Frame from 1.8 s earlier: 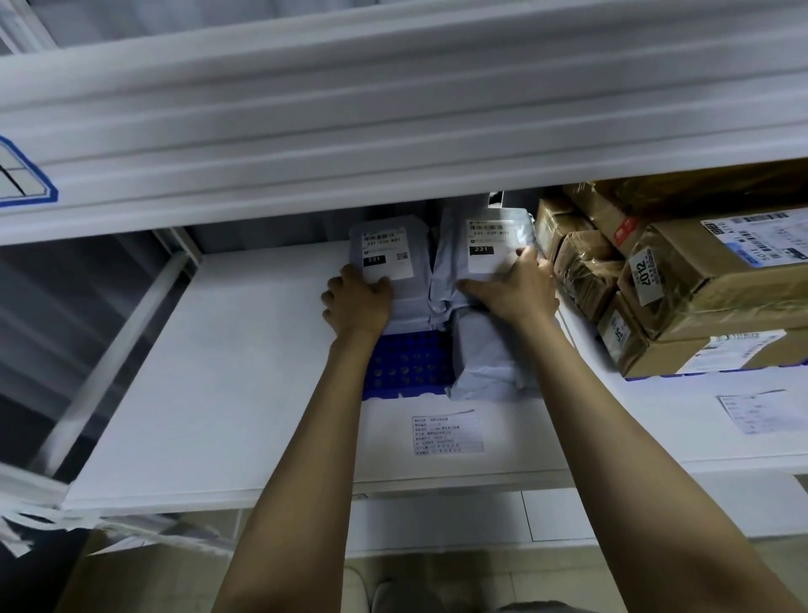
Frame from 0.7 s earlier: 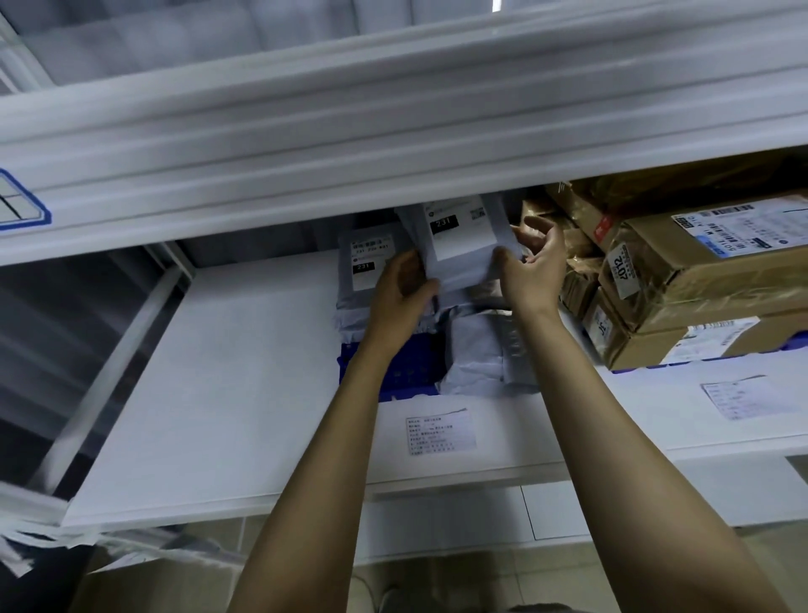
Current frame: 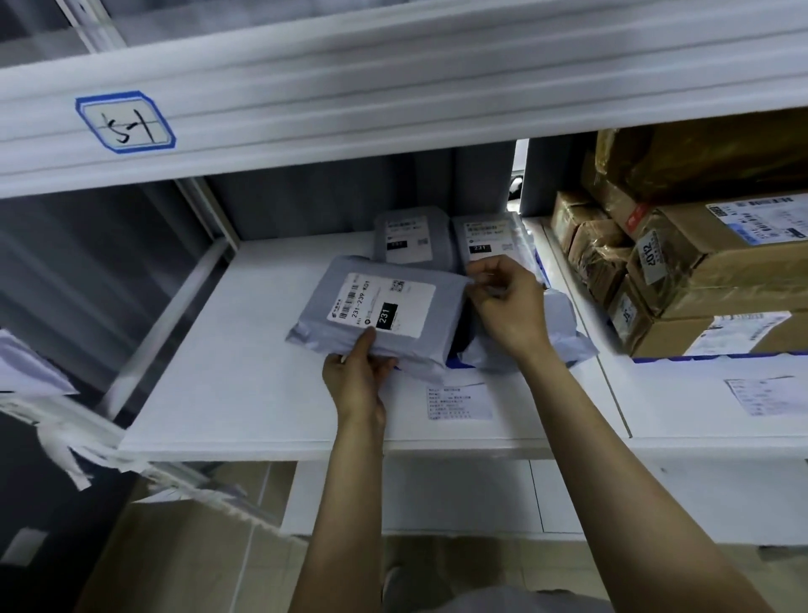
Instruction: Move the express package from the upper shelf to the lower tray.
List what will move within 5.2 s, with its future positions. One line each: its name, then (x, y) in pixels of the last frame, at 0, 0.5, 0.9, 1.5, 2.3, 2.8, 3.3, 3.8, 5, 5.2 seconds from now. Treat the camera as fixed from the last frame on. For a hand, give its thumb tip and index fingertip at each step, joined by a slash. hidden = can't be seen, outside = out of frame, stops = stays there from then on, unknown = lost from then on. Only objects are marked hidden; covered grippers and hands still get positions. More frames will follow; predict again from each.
large gray mailer package: (379, 312) (384, 346) (389, 342) (386, 347) (386, 332) (377, 330) (383, 321) (380, 324) stops
small crumpled gray mailer package: (545, 331) (545, 331) (514, 332) (514, 329) (519, 324) (532, 326) stops
left hand: (376, 333)/(363, 324) (392, 358)/(374, 355) (402, 358)/(386, 349) (390, 363)/(308, 365) (412, 360)/(426, 332) (407, 344)/(417, 321) (391, 346)/(379, 323) (356, 356)/(350, 356) (342, 352)/(336, 352) (363, 368)/(370, 353)
right hand: (472, 286)/(468, 268) (503, 295)/(493, 281) (460, 316)/(535, 286) (465, 319)/(527, 289) (472, 304)/(525, 278) (433, 352)/(436, 305) (451, 339)/(429, 324) (447, 339)/(429, 325) (424, 345)/(409, 328) (420, 337)/(406, 329)

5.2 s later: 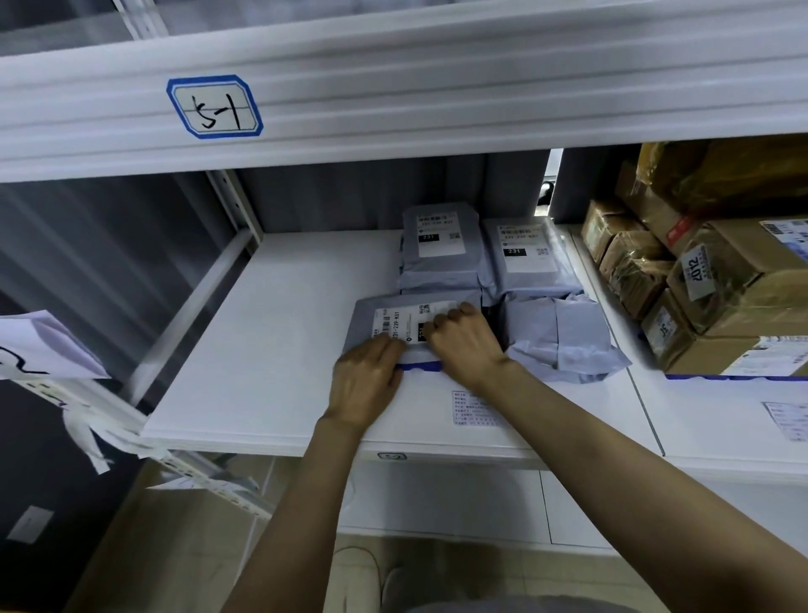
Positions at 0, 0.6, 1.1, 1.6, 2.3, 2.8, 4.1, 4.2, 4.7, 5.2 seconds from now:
small crumpled gray mailer package: (561, 335) (571, 334) (557, 319) (530, 302) (536, 355) (535, 379) (548, 327) (546, 327) (548, 316) (540, 318)
left hand: (390, 368)/(398, 353) (413, 356)/(431, 341) (475, 324)/(472, 309) (513, 296)/(487, 285) (510, 321)/(482, 288) (556, 327)/(552, 344) (551, 348)/(484, 282) (552, 358)/(498, 285) (534, 327)/(507, 283) (519, 342)/(503, 288)
right hand: (449, 340)/(435, 331) (460, 331)/(497, 293) (524, 310)/(576, 281) (600, 302)/(563, 297) (577, 315)/(566, 313) (563, 318)/(567, 301) (585, 350)/(581, 301) (580, 353)/(579, 307) (571, 316)/(589, 294) (569, 355)/(583, 317)

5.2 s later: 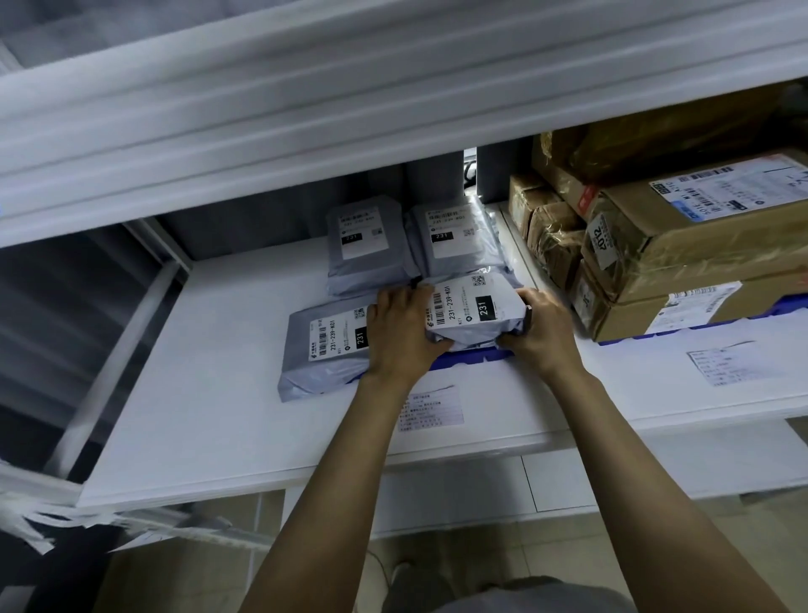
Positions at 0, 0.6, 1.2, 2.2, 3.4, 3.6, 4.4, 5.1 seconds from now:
large gray mailer package: (343, 343) (343, 343) (343, 343) (343, 343) (362, 333) (363, 333) (378, 332) (377, 337)
left hand: (451, 337)/(428, 284) (369, 244)/(326, 241) (370, 261)/(354, 253) (364, 263)/(360, 262) (322, 307)/(299, 307) (321, 310)/(298, 319) (340, 325)/(328, 321) (365, 380)/(320, 301)
right hand: (503, 341)/(511, 299) (477, 250)/(494, 264) (456, 251)/(473, 245) (479, 243)/(480, 246) (461, 257)/(470, 238) (481, 258)/(513, 243) (496, 265)/(499, 295) (496, 268)/(512, 266)

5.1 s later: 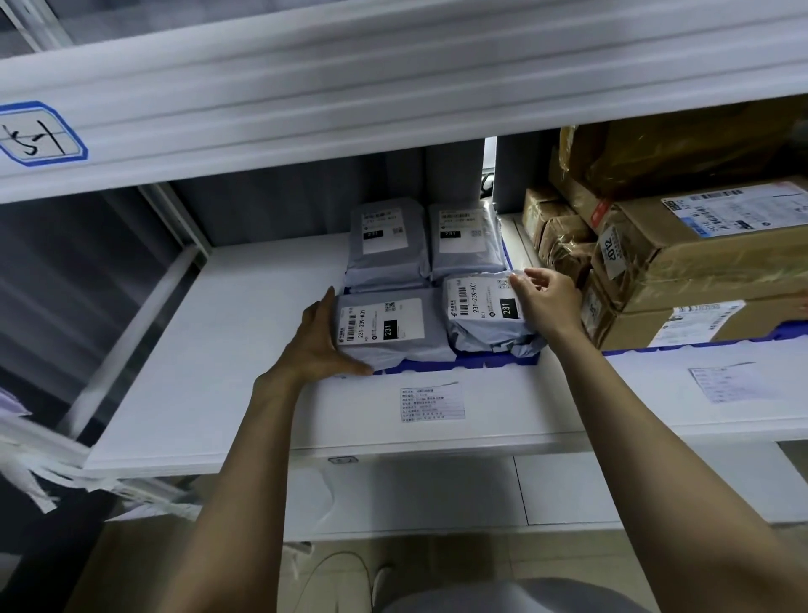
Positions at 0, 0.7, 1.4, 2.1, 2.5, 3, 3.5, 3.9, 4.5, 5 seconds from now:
left hand: (373, 369)/(335, 291) (360, 356)/(326, 297) (371, 345)/(319, 284) (368, 259)/(349, 258) (355, 263)/(357, 257) (451, 268)/(439, 240) (421, 246)/(405, 224) (367, 261)/(338, 256) (447, 239)/(441, 231) (456, 245)/(448, 228)
right hand: (507, 272)/(523, 272) (485, 301)/(531, 274) (479, 304)/(534, 251) (410, 263)/(420, 243) (402, 259)/(410, 253) (482, 251)/(493, 241) (497, 231)/(501, 220) (414, 259)/(413, 250) (485, 245)/(493, 239) (491, 256)/(522, 230)

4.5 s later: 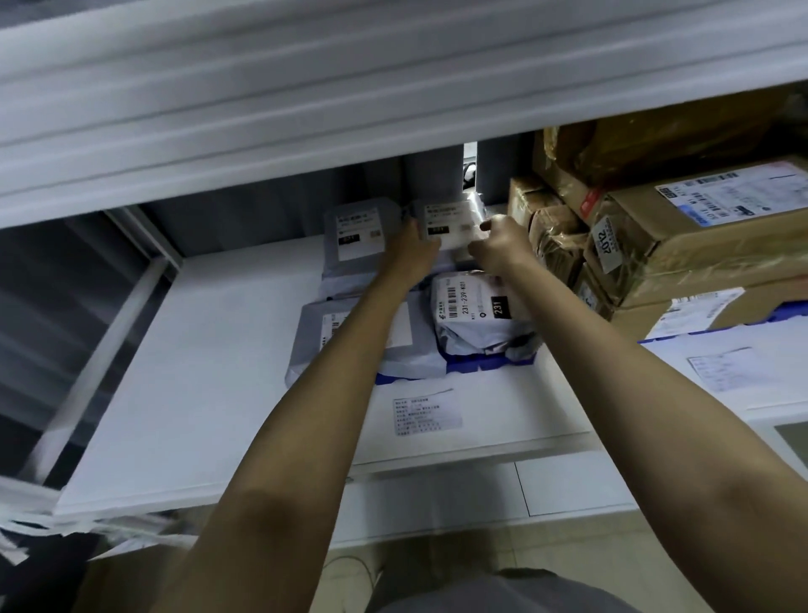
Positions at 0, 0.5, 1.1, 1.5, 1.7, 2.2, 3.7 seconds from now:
large gray mailer package: (360, 336) (360, 336) (360, 336) (360, 336) (360, 336) (360, 336) (366, 367)
left hand: (433, 239)/(426, 230) (442, 245)/(432, 227) (493, 326)/(477, 262) (489, 321)/(472, 256) (488, 331)/(474, 267) (313, 341)/(274, 336) (298, 371)/(310, 379)
right hand: (473, 242)/(480, 235) (480, 254)/(510, 224) (530, 343)/(533, 348) (520, 335)/(525, 352) (516, 343)/(526, 354) (524, 360)/(539, 341) (518, 380)/(526, 364)

